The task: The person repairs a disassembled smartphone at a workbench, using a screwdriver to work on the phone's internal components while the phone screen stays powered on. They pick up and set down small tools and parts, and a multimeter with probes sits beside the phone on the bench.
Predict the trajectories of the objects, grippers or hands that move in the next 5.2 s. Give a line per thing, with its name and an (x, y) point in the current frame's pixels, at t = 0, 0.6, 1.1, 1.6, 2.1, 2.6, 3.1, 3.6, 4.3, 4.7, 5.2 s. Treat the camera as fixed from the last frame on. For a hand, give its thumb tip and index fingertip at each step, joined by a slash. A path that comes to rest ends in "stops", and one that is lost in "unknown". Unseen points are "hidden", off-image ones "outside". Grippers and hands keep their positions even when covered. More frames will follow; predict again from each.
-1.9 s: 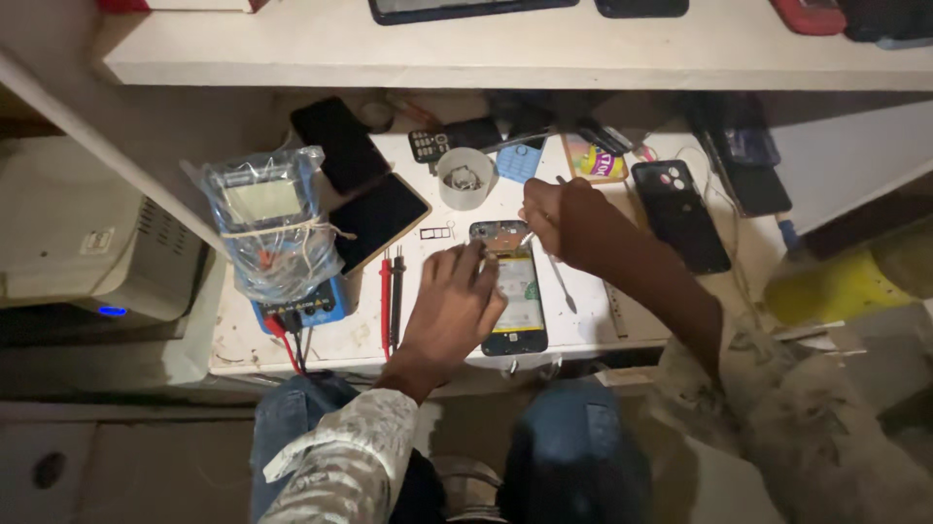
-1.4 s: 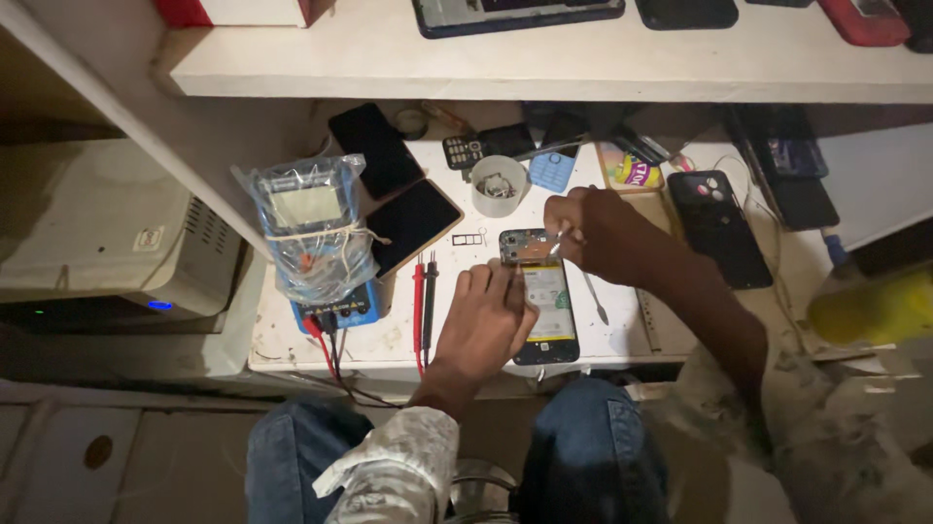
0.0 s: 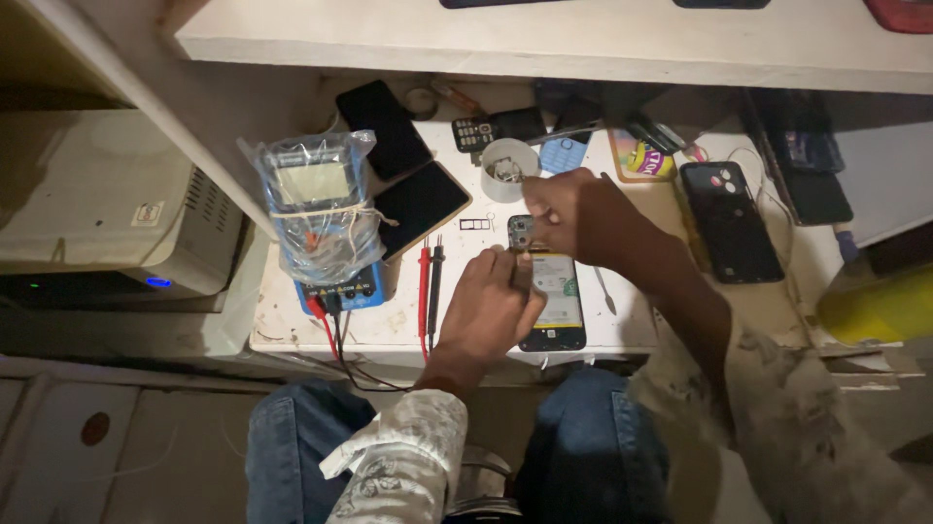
thin metal precision tool: (542, 218) (543, 214) (550, 200) (546, 203) (546, 205) (545, 201) (542, 202) (538, 212) (538, 206) (530, 195) (522, 193)
right hand: (537, 223)/(542, 209) (539, 223)/(540, 204) (540, 202)/(549, 188) (540, 205)/(549, 187) (542, 206)/(550, 189) (534, 200)/(545, 180) (545, 192)/(543, 188) (535, 195)/(543, 198) (535, 196)/(531, 187) (535, 201)/(520, 182) (525, 188)/(510, 169)

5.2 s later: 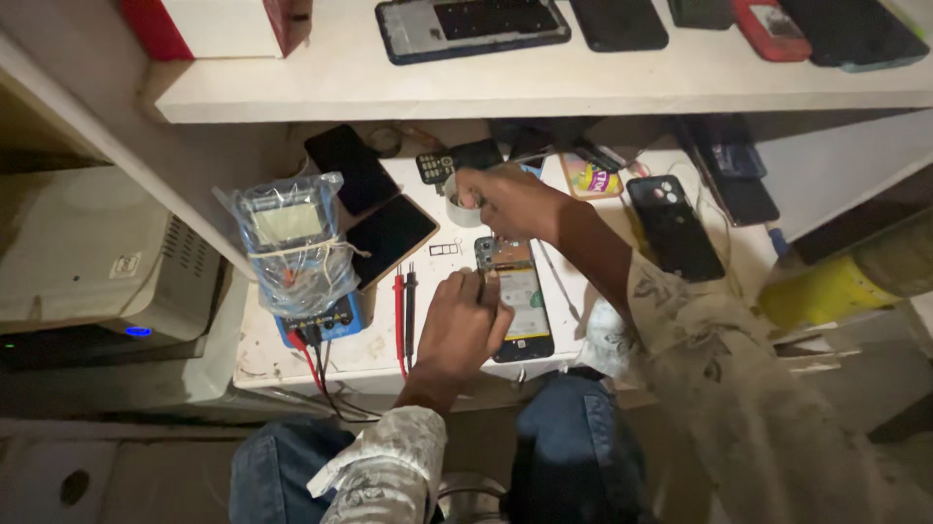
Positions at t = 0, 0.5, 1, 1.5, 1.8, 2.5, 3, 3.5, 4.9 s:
right hand: (491, 213)/(475, 198) (504, 209)/(487, 192) (495, 204)/(489, 187) (482, 198)/(478, 187) (482, 207)/(479, 193) (486, 202)/(485, 188) (489, 210)/(497, 208) (478, 194)/(479, 188) (493, 204)/(491, 182)

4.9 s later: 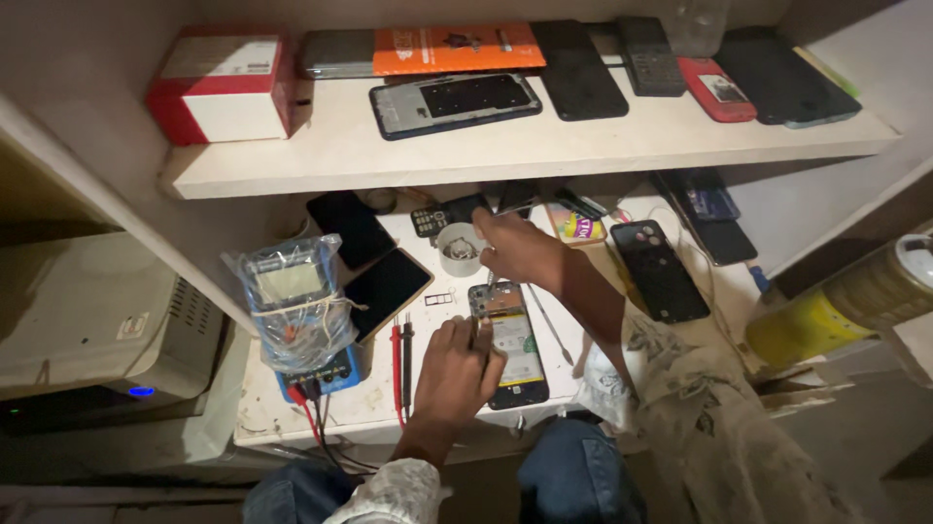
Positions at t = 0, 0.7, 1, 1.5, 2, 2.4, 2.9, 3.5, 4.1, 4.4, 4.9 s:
right hand: (486, 252)/(484, 232) (484, 265)/(465, 240) (487, 260)/(477, 235) (494, 271)/(475, 235) (488, 262)/(474, 228) (490, 274)/(466, 231) (478, 248)/(477, 236) (485, 263)/(470, 229) (480, 250)/(466, 230) (477, 254)/(468, 221) (494, 268)/(474, 239)

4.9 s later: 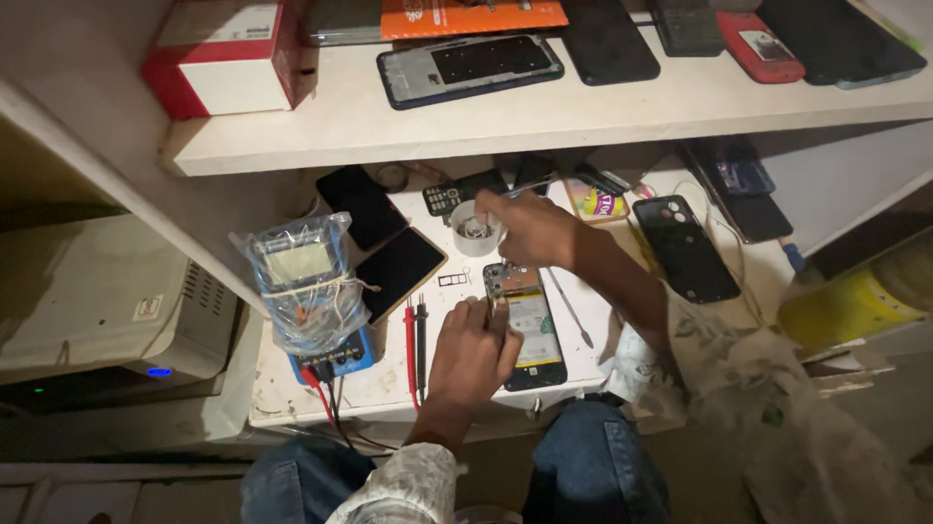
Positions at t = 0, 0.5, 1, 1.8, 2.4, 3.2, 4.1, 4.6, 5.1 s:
thin metal precision tool: (504, 256) (504, 255) (506, 254) (504, 266) (505, 265) (504, 260) (503, 260) (498, 233) (545, 264)
right hand: (508, 247)/(488, 218) (492, 233)/(502, 222) (502, 231)/(502, 219) (493, 232)/(491, 222) (497, 242)/(495, 223) (501, 229)/(504, 224) (498, 248)/(491, 222) (497, 215)/(502, 203) (543, 256)/(557, 239)

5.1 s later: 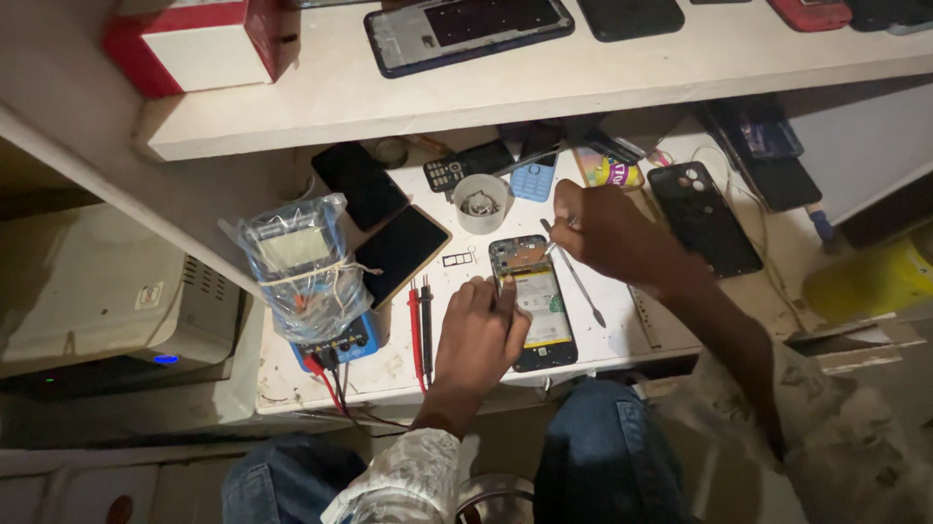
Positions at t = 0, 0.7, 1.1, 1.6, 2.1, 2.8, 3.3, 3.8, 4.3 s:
thin metal precision tool: (554, 240) (552, 239) (550, 240) (542, 241) (536, 244) (538, 242) (541, 245) (539, 246) (523, 244)
right hand: (552, 231)/(566, 212) (544, 235)/(557, 221) (545, 236)/(555, 223) (539, 229)/(552, 221) (535, 235)/(541, 231) (541, 231)/(543, 219) (535, 219)/(542, 218) (531, 226)/(532, 218) (521, 229)/(519, 218)

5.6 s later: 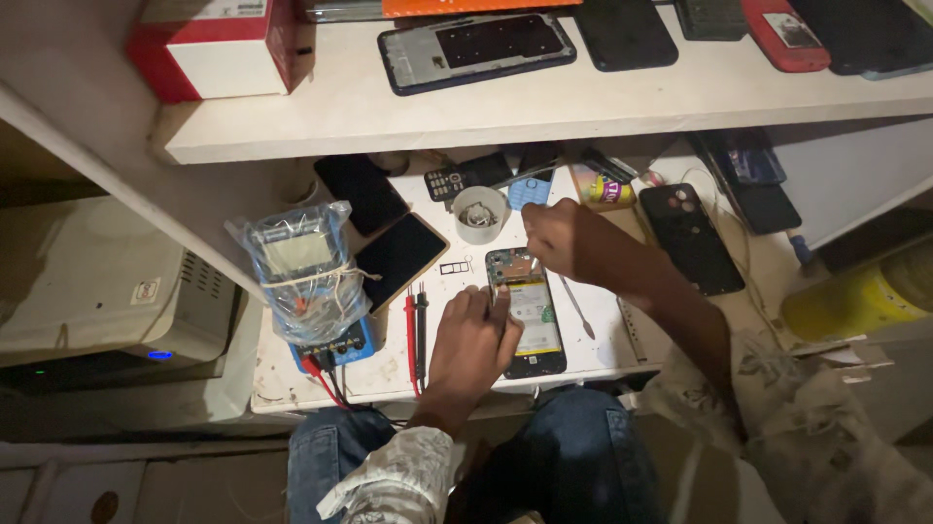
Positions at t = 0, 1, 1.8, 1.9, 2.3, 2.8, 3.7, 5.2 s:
thin metal precision tool: (538, 258) (539, 253) (585, 251) (594, 268) (593, 327) (580, 342) (568, 334) (565, 310)
right hand: (529, 240)/(535, 235) (532, 248)/(543, 239) (598, 260)/(591, 246) (603, 284)/(602, 267) (596, 343)/(604, 328) (576, 358)/(587, 341) (566, 354)/(567, 328) (573, 302)/(581, 299)

